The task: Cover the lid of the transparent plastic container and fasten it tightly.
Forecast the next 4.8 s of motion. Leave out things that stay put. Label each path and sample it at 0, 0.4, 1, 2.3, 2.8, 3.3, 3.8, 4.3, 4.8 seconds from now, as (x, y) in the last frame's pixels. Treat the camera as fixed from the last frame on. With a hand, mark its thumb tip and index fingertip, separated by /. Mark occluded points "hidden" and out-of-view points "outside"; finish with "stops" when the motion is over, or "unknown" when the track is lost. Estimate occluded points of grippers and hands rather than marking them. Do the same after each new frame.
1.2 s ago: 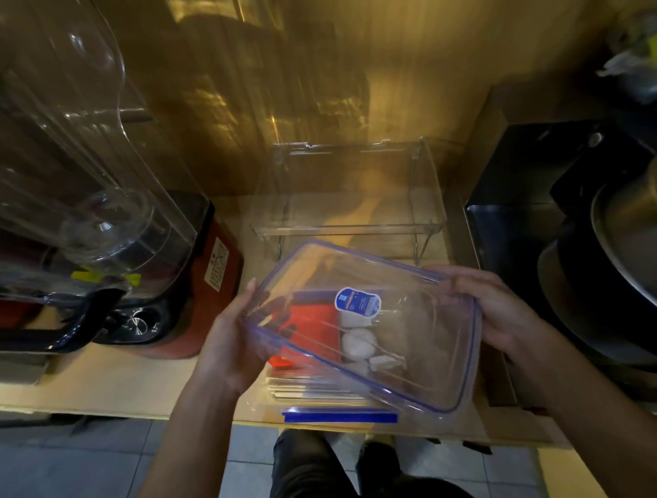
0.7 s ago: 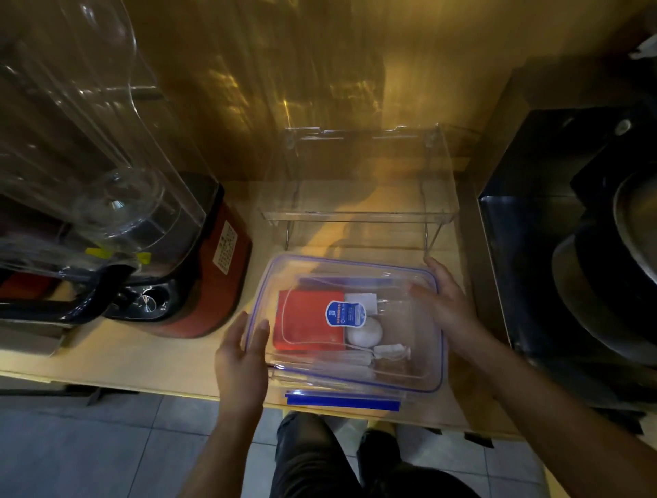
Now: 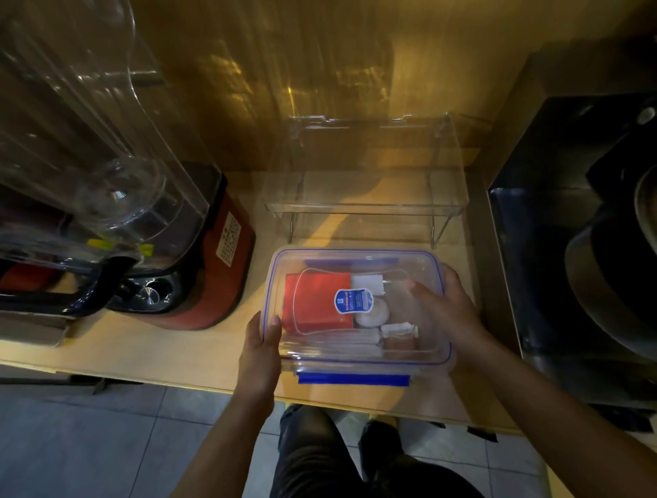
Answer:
clear plastic lid with blue rim and label: (356, 306) (362, 285) (363, 285) (365, 298) (367, 299) (368, 294) stops
clear plastic container with blue latches: (356, 317) (361, 295) (362, 295) (364, 305) (364, 304) (368, 302) stops
left hand: (278, 312)/(278, 305) (287, 292)/(288, 288) (332, 263)/(318, 229) (339, 267)/(331, 234) (340, 268)/(333, 235) (370, 379)/(386, 320) (362, 374)/(359, 335) (375, 356)/(372, 326) (374, 354)/(376, 325)
right hand: (409, 279)/(422, 261) (414, 254)/(422, 249) (402, 251)/(420, 221) (362, 246)/(380, 260) (369, 250)/(379, 247) (371, 247)/(376, 235) (372, 247)/(378, 231) (368, 240)/(363, 229) (368, 240)/(360, 231)

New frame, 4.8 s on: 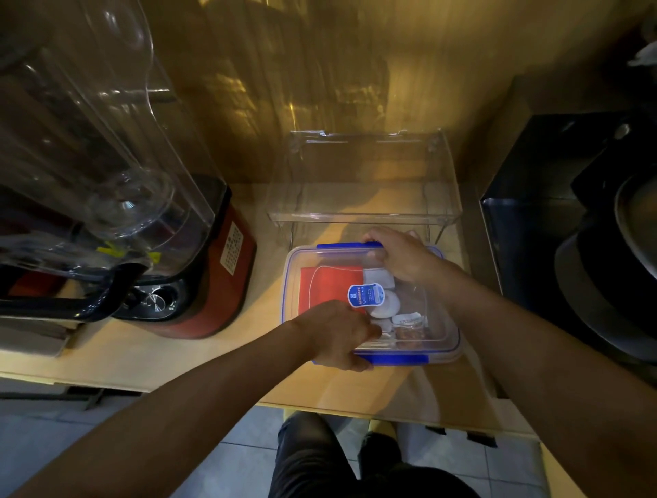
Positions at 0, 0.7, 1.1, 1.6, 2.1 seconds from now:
clear plastic lid with blue rim and label: (369, 299) (367, 300) (358, 275) (364, 95) (356, 128)
clear plastic container with blue latches: (369, 307) (366, 308) (357, 309) (363, 128) (354, 152)
left hand: (375, 359)/(376, 331) (299, 286)/(293, 308) (270, 271)/(263, 266) (278, 121)/(253, 86) (299, 145)/(285, 114)
right hand: (367, 248)/(359, 240) (426, 279)/(434, 287) (443, 251)/(438, 255) (450, 85)/(458, 78) (419, 133)/(428, 121)

